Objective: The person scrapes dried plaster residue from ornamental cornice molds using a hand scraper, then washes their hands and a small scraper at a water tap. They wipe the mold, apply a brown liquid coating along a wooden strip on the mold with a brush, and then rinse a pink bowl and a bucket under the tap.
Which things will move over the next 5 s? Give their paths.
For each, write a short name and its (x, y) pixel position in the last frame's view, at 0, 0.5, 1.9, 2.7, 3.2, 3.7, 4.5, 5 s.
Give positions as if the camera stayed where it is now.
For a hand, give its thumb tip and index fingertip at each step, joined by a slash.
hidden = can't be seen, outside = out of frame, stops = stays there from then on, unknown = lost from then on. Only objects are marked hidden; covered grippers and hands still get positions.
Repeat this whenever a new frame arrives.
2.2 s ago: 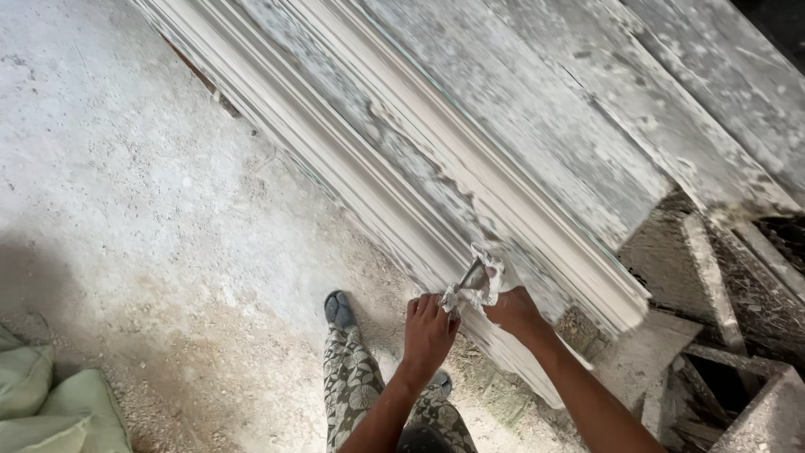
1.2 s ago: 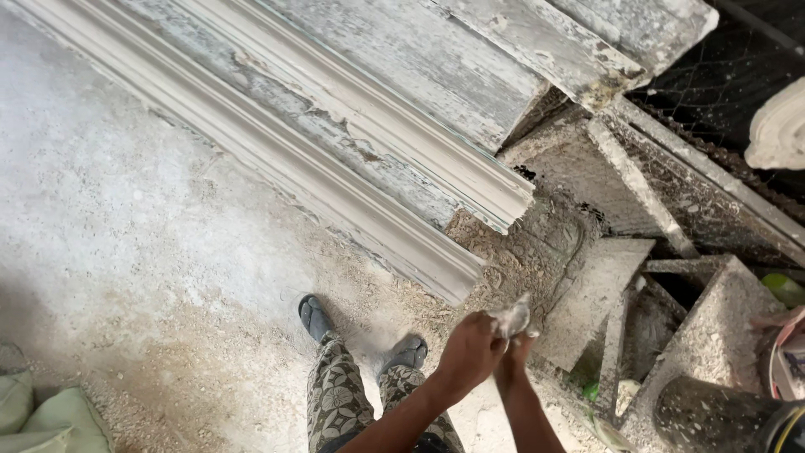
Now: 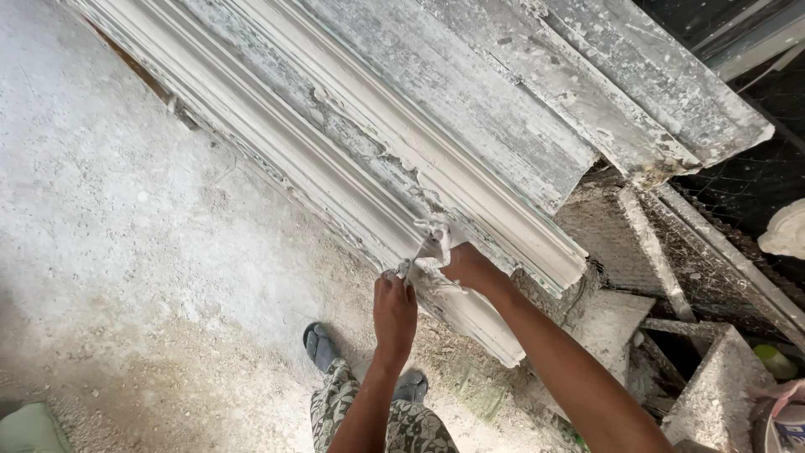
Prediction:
small blue plastic scraper: (420, 253) (453, 289) (556, 323) (605, 309) (688, 336) (696, 368) (686, 332) (668, 344)
left hand: (409, 286)/(402, 282) (447, 324)/(438, 315) (530, 342)/(524, 331) (565, 341)/(566, 327) (649, 349)/(655, 346) (659, 382)/(659, 388) (657, 334)/(646, 334) (649, 344)/(643, 327)
right hand: (428, 255)/(427, 220) (470, 301)/(472, 277) (613, 322)/(611, 311) (725, 331)/(702, 306) (729, 355)/(714, 329) (737, 338)/(724, 322) (649, 373)/(647, 376) (655, 374)/(630, 380)

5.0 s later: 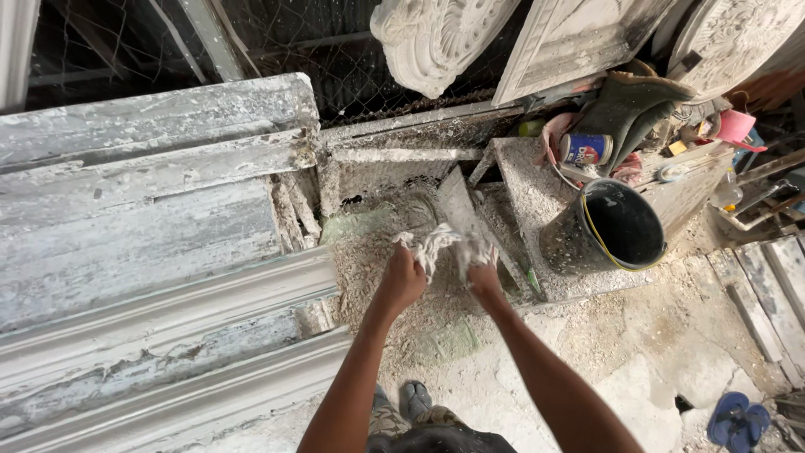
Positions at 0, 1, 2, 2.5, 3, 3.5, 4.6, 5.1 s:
small blue plastic scraper: (433, 243) (453, 259) outside outside outside outside outside (752, 287)
left hand: (424, 258)/(414, 249) (434, 279)/(413, 254) (780, 327)/(774, 328) outside outside outside outside (740, 293)/(725, 295)
right hand: (459, 259)/(458, 275) (520, 278)/(524, 264) outside outside outside outside outside (754, 256)/(743, 260)

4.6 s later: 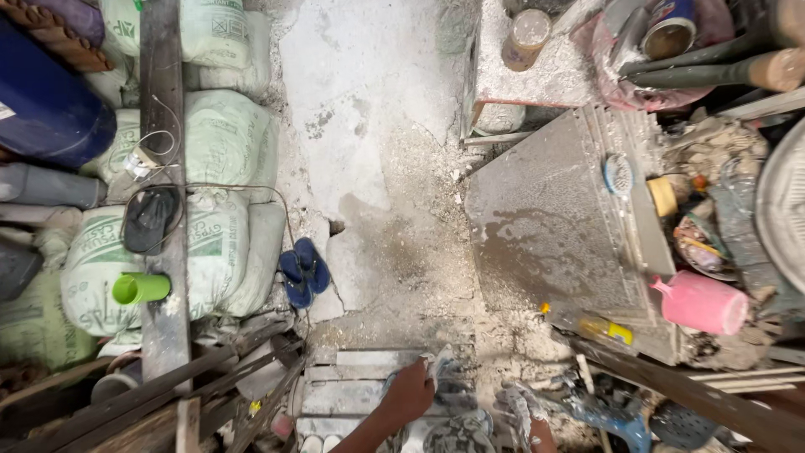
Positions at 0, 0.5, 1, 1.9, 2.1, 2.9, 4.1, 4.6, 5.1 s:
small blue plastic scraper: (439, 366) (450, 348) (476, 320) stops
left hand: (430, 380)/(424, 370) (445, 345)/(445, 335) (473, 314)/(473, 307) (512, 346)/(516, 348) (534, 357)/(539, 363) (554, 351)/(553, 353) (558, 358)/(561, 357) (561, 349)/(564, 340) (551, 373)/(551, 362)
right hand: (512, 378)/(499, 372) (488, 380)/(485, 372) (512, 349)/(517, 349) (534, 334)/(528, 325) (573, 358)/(560, 339) (541, 357)/(535, 350) (553, 351)/(539, 347) (541, 356)/(560, 354) (566, 330)/(555, 340)

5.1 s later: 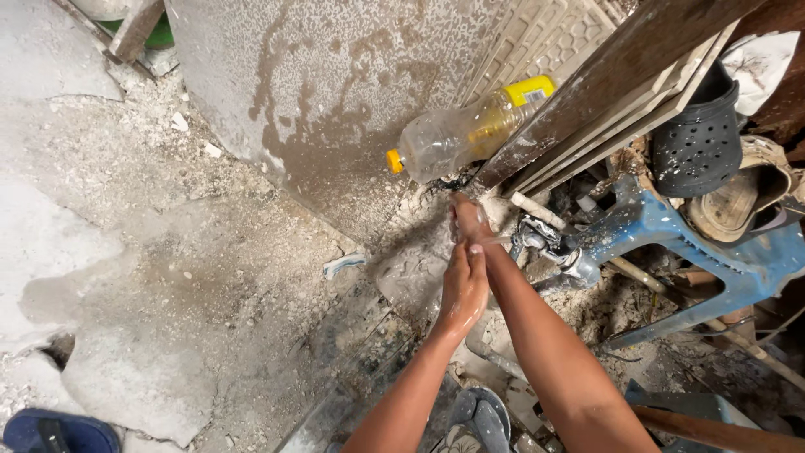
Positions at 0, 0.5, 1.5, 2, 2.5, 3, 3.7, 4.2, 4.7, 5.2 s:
small blue plastic scraper: (345, 264) (345, 264) (345, 264) (345, 264) (345, 264) (356, 262) (450, 241) (461, 237) (457, 240) (446, 265)
left hand: (478, 246)/(468, 233) (475, 218)/(479, 229) (525, 267)/(470, 246) (452, 201)/(460, 221) (441, 236)/(454, 229) (349, 264)/(346, 254) (455, 245)/(453, 242) (457, 239)/(463, 242) (426, 227)/(440, 237) (443, 240)/(447, 250)
right hand: (442, 172)/(442, 199) (442, 214)/(426, 217) (416, 180)/(413, 208) (432, 234)/(441, 214) (448, 219)/(434, 236) (456, 262)/(445, 258) (455, 279)/(425, 289) (465, 234)/(451, 238) (447, 240)/(436, 246) (441, 262)/(447, 277)

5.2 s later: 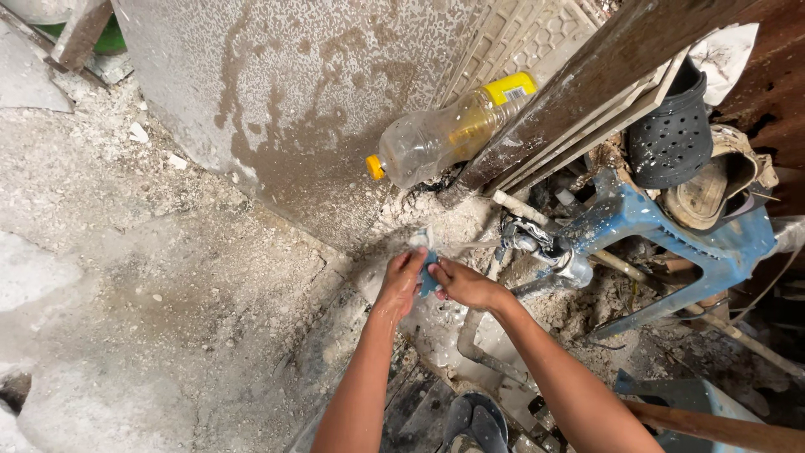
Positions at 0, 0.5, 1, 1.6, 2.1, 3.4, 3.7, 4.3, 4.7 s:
small blue plastic scraper: (428, 269) (429, 267) (426, 246) (436, 256) (433, 263) hidden (452, 227) (470, 231) (481, 212)
left hand: (423, 243)/(428, 253) (439, 243)/(447, 243) (405, 218)/(432, 232) (424, 221)/(439, 230) (428, 217)/(438, 233) (473, 238)/(448, 209) (456, 257)/(444, 230) (445, 236)/(443, 213) (482, 224)/(474, 194)
right hand: (423, 266)/(429, 281) (428, 266)/(425, 273) (429, 265)/(442, 248) (437, 264)/(426, 270) (435, 251)/(430, 252) (450, 197)/(433, 211) (460, 209)/(442, 213) (462, 218)/(454, 234) (489, 214)/(459, 215)

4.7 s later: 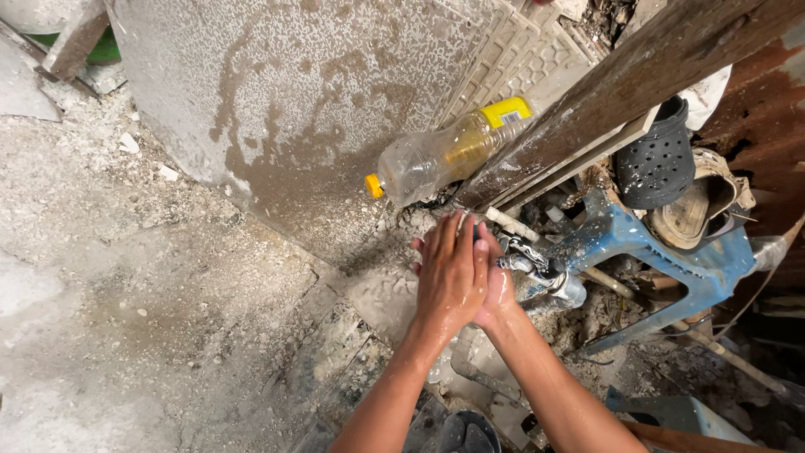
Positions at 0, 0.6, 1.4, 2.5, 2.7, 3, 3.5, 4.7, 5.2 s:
small blue plastic scraper: (477, 234) (463, 279) outside hidden hidden hidden hidden hidden outside
left hand: (476, 244)/(468, 214) (559, 301)/(546, 290) outside unknown
right hand: (482, 233)/(453, 233) (475, 259)/(453, 261) outside outside outside outside outside outside outside

